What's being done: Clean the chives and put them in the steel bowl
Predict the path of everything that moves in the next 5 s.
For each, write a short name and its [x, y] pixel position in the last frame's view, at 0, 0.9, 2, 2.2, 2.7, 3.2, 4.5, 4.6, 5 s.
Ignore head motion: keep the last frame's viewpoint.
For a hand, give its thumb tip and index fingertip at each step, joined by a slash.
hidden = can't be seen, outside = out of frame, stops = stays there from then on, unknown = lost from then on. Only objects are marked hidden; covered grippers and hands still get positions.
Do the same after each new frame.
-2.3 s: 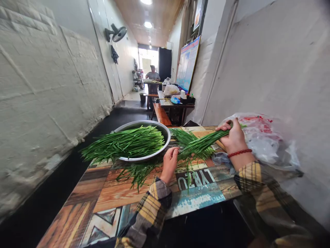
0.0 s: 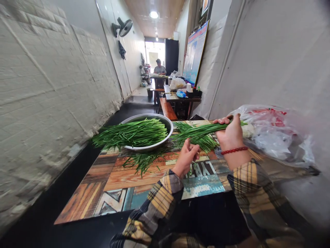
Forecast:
bunch of green chives: [205, 130] [215, 130] [211, 135] [211, 134] [207, 133] [205, 136] [211, 134] [210, 135] [207, 136]
left hand: [200, 146]/[196, 140] [175, 150]/[176, 154] [182, 142]/[182, 147] [175, 143]/[178, 146] [195, 164]/[196, 159] [177, 156]/[174, 163] [199, 173]/[196, 160] [179, 160]/[177, 153] [167, 141]/[171, 140]
right hand: [237, 113]/[231, 118] [258, 108]/[253, 115] [243, 112]/[239, 117] [245, 111]/[241, 116] [237, 113]/[234, 117] [237, 115]/[234, 119] [245, 120]/[244, 123] [245, 120]/[244, 124] [238, 119]/[235, 123]

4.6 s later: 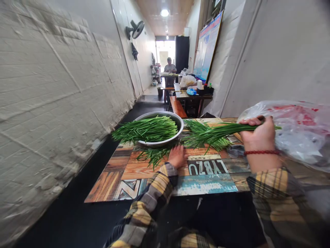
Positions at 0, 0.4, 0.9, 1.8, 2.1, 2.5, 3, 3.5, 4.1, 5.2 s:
bunch of green chives: [223, 132] [219, 132] [215, 136] [149, 129] hidden hidden hidden hidden hidden hidden
loose pile of chives: [202, 131] [202, 131] [202, 131] [202, 131] [202, 131] [202, 131] [207, 129] [203, 128] [205, 138] [203, 135]
left hand: [189, 156]/[188, 149] [178, 136]/[182, 136] [214, 145]/[215, 145] [153, 130]/[153, 123] unknown
right hand: [264, 115]/[263, 119] [256, 115]/[252, 119] [228, 112]/[227, 118] [199, 156]/[197, 157] unknown

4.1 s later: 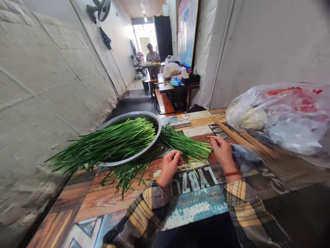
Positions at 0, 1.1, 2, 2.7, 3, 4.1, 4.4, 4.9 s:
small handful of chive stalks: hidden [182, 158] [172, 152] [169, 153] [175, 156] [173, 157] [174, 157] [169, 153]
left hand: [182, 152]/[183, 155] [182, 160]/[185, 154] [174, 151]/[176, 155] [171, 151]/[174, 154] [178, 155]/[178, 162] [177, 155]/[178, 160] [178, 157]/[178, 164] [170, 151]/[173, 153]
right hand: [211, 139]/[208, 137] [200, 161]/[198, 160] [185, 147]/[187, 137] [193, 143]/[194, 136] [186, 147]/[182, 148] [185, 150]/[183, 150] [187, 147]/[186, 146] [194, 143]/[192, 146]

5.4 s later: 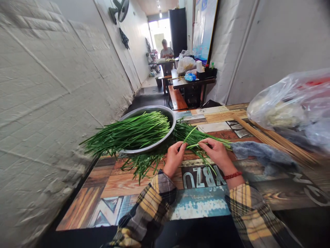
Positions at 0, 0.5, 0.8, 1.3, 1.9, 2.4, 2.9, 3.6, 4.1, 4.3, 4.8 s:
small handful of chive stalks: [183, 145] [186, 148] [183, 146] [188, 148] [179, 142] [175, 142] [181, 145] [191, 151] [183, 157] [190, 159] [181, 152]
left hand: [186, 144]/[188, 148] [190, 147]/[189, 154] [187, 144]/[188, 151] [190, 151]/[194, 148] [182, 143]/[185, 143] [179, 141]/[183, 141] [161, 136]/[168, 138] [181, 143]/[191, 142] [175, 140]/[181, 132] [183, 146]/[189, 135] [177, 140]/[180, 144]
right hand: [199, 144]/[198, 146] [209, 137]/[205, 141] [202, 140]/[200, 141] [202, 141]/[198, 139] [211, 136]/[208, 137] [183, 158]/[184, 139] [202, 153]/[201, 151] [190, 131]/[188, 132] [179, 149]/[180, 154] [182, 141]/[181, 142] [184, 144]/[179, 139]

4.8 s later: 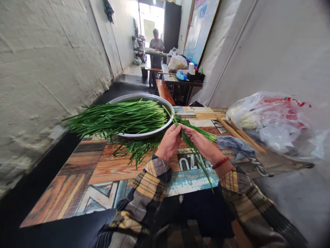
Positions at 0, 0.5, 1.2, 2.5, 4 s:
small handful of chive stalks: [186, 136] [180, 132] [182, 134] [186, 145] [179, 159]
left hand: [183, 125]/[186, 129] [166, 119]/[170, 120] [165, 119]/[169, 120] [191, 129]/[194, 132] [190, 147]/[190, 147]
right hand: [192, 129]/[182, 126] [214, 132]/[202, 131] [204, 156]/[197, 164] [205, 150]/[202, 141] [219, 152]/[214, 150]

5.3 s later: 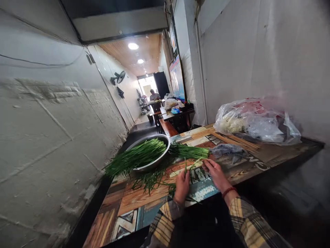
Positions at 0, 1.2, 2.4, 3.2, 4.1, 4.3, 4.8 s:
small handful of chive stalks: [184, 179] [174, 165] [171, 170] [171, 170] [169, 168] stops
left hand: [190, 170]/[190, 175] [179, 160]/[179, 164] [177, 160]/[177, 165] [177, 161]/[178, 165] [175, 159]/[175, 164] stops
right hand: [204, 160]/[202, 161] [181, 158]/[181, 151] [181, 157]/[179, 159] [183, 155]/[181, 154] [187, 147]/[187, 153] [183, 153]/[184, 159] [189, 147]/[190, 152]

